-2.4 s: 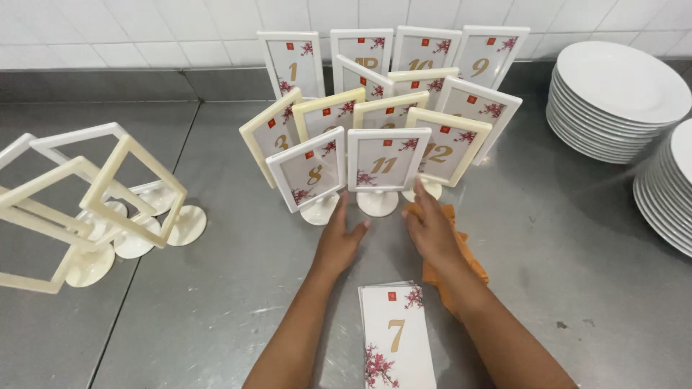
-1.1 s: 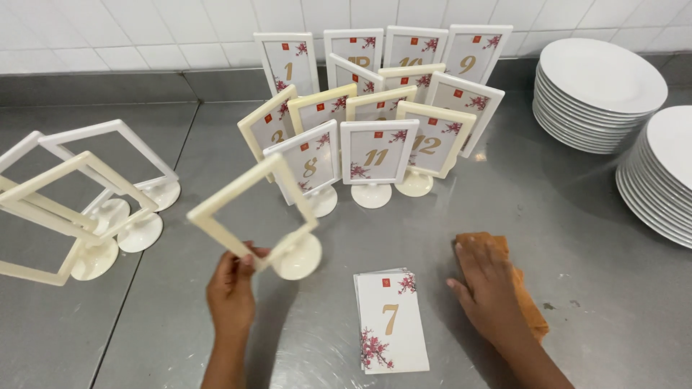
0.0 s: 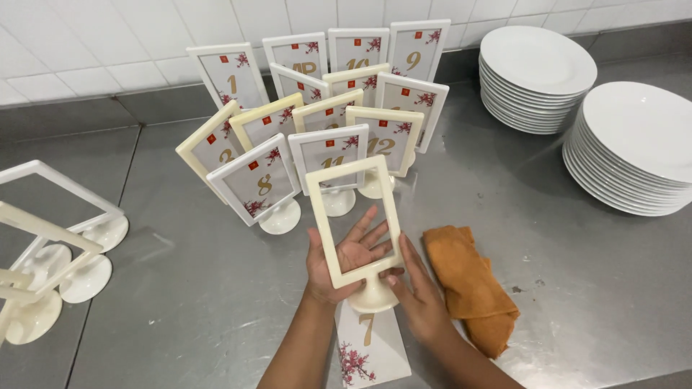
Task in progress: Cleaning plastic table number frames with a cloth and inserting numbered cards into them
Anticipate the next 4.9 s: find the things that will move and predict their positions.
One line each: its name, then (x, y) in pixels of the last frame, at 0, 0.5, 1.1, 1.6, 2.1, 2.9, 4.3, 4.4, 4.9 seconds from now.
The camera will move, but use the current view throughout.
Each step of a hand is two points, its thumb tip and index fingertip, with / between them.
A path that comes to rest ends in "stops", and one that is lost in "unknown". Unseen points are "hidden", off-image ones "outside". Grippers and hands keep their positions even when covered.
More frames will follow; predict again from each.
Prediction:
empty cream plastic frame stand: (356, 227) (340, 220) (342, 221) (339, 215) (340, 219) (346, 214) (350, 220) (344, 219) (342, 220)
orange cloth: (470, 286) (459, 269) (329, 300) (338, 287) (350, 276) (338, 275) (351, 263) (360, 248) (358, 251)
left hand: (309, 229)/(377, 209) (295, 229)/(358, 204) (301, 235)/(362, 208) (299, 233)/(358, 207) (300, 236)/(358, 208) (307, 231)/(355, 204) (313, 227)/(360, 207) (304, 227)/(354, 204) (304, 225)/(353, 205)
right hand: (390, 277)/(402, 237) (455, 283)/(455, 253) (359, 304)/(335, 297) (370, 300)/(345, 292) (387, 283)/(362, 279) (376, 290)/(344, 283) (385, 289)/(352, 276) (394, 272)/(365, 258) (393, 279)/(363, 259)

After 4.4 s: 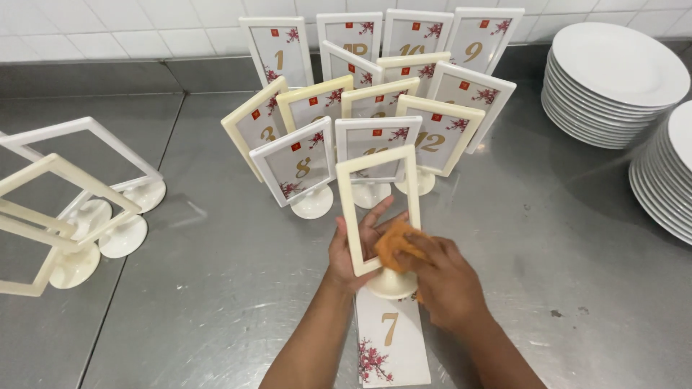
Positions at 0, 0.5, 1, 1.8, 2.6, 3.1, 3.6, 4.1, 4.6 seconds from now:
empty cream plastic frame stand: (381, 214) (379, 214) (396, 226) (376, 214) (395, 225) stops
orange cloth: (399, 249) (396, 250) (429, 227) (414, 236) (427, 197) (428, 189) (430, 192) (377, 223) (375, 227)
left hand: (338, 217)/(391, 199) (338, 215)/(389, 200) (350, 222)/(405, 212) (330, 218)/(392, 198) (355, 224)/(410, 210) (350, 230)/(410, 208) (354, 228)/(411, 207) (371, 217)/(401, 200) (365, 218)/(400, 201)
right hand: (424, 276)/(396, 256) (421, 282)/(393, 257) (440, 240)/(427, 209) (416, 266)/(411, 224) (439, 210)/(431, 178) (445, 204)/(431, 174) (445, 203)/(429, 177) (392, 258)/(366, 239) (390, 266)/(366, 245)

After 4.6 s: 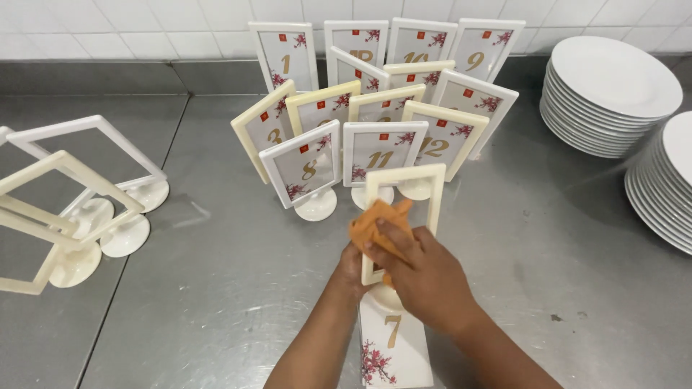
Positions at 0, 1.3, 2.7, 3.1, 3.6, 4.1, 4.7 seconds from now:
empty cream plastic frame stand: (401, 228) (389, 220) (404, 215) (404, 209) (386, 219) (377, 216) (385, 219)
orange cloth: (381, 229) (383, 274) (477, 243) (477, 243) (472, 235) (447, 241) (425, 288)
left hand: (370, 220)/(403, 205) (347, 224)/(402, 204) (345, 227)/(362, 192) (326, 219)/(406, 204) (331, 218)/(401, 202) (327, 219)/(391, 198) (342, 227)/(398, 202)
right hand: (394, 268)/(370, 247) (406, 299)/(376, 300) (438, 262)/(428, 250) (444, 248)/(443, 223) (439, 244)/(434, 218) (473, 265)/(448, 237) (437, 291)/(419, 269)

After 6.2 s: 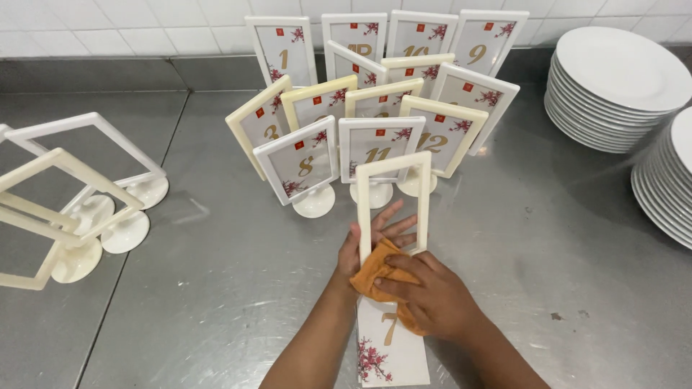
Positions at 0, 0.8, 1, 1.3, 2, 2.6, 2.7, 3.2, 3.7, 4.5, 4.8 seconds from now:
empty cream plastic frame stand: (394, 216) (389, 215) (385, 215) (389, 215) (412, 230) (403, 227) (391, 217) (397, 223) (399, 226) (413, 233) (401, 228)
orange cloth: (386, 276) (404, 265) (413, 260) (400, 270) (395, 250) (431, 221) (420, 239) (430, 220) (461, 217) (401, 192) (443, 190)
left hand: (353, 223)/(400, 203) (349, 221)/(399, 201) (343, 218)/(397, 199) (351, 221)/(399, 201) (368, 225)/(421, 216) (353, 226)/(409, 213) (343, 219)/(408, 203) (347, 222)/(407, 209) (347, 221)/(413, 212) (354, 222)/(417, 206) (351, 223)/(416, 205)
right hand: (408, 285)/(379, 283) (423, 281)/(403, 267) (436, 276)/(411, 256) (417, 283)/(391, 277) (408, 275)/(386, 251) (444, 245)/(432, 212) (441, 265)/(419, 237) (438, 246)/(429, 216) (488, 236)/(475, 197) (426, 220)/(398, 182) (456, 204)/(447, 166)

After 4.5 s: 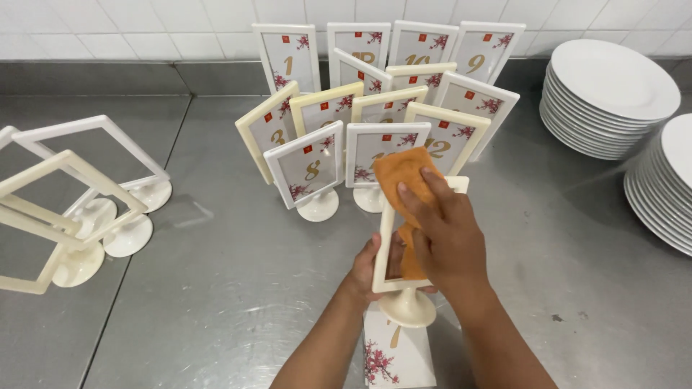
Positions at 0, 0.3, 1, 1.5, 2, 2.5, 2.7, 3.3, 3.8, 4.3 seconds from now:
empty cream plastic frame stand: (417, 238) (406, 233) (405, 232) (406, 233) (408, 234) (413, 233) (400, 222) (406, 227) (419, 245) (400, 230)
orange cloth: (409, 197) (448, 195) (461, 194) (456, 191) (444, 192) (407, 195) (370, 245) (369, 251) (403, 210) (415, 272)
left hand: (360, 227)/(421, 211) (357, 227)/(419, 210) (357, 230)/(415, 214) (361, 234)/(414, 215) (367, 235)/(413, 213) (368, 216)/(411, 230) (348, 216)/(408, 207) (356, 218)/(416, 210) (369, 236)/(421, 217) (354, 223)/(410, 209)
right hand: (430, 224)/(404, 187) (459, 209)/(450, 172) (473, 209)/(465, 172) (466, 207)/(455, 174) (446, 213)/(434, 179) (418, 228)/(391, 211) (384, 281)/(359, 269) (391, 285)/(369, 276) (419, 245)/(392, 228) (441, 299)/(404, 296)

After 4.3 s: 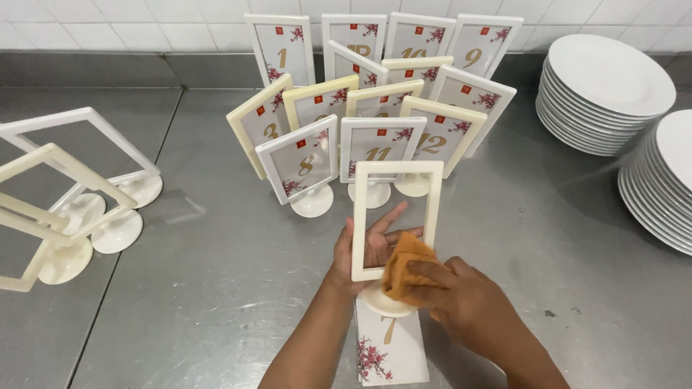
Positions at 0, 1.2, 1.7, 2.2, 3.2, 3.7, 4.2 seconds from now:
empty cream plastic frame stand: (395, 226) (388, 216) (427, 201) (406, 176) (390, 170) stops
orange cloth: (410, 269) (493, 268) (493, 268) (493, 268) (493, 268) (493, 268) (476, 271)
clear plastic sheet: hidden hidden hidden (394, 327) (395, 320) (403, 275) (389, 265)
white frame with number 11 card: (381, 155) (381, 155) (381, 155) (354, 146) (341, 142) stops
left hand: (348, 219)/(405, 205) (355, 229)/(394, 194) (372, 220)/(362, 183) (386, 223)/(356, 180) (388, 301)/(382, 271) (385, 240)/(423, 241) (351, 222)/(406, 218)
right hand: (436, 296)/(399, 293) (418, 288)/(418, 251) (445, 237)/(447, 226) (422, 202)/(425, 194) (404, 297)/(402, 271) (435, 252)/(437, 237) (459, 262)/(472, 239)

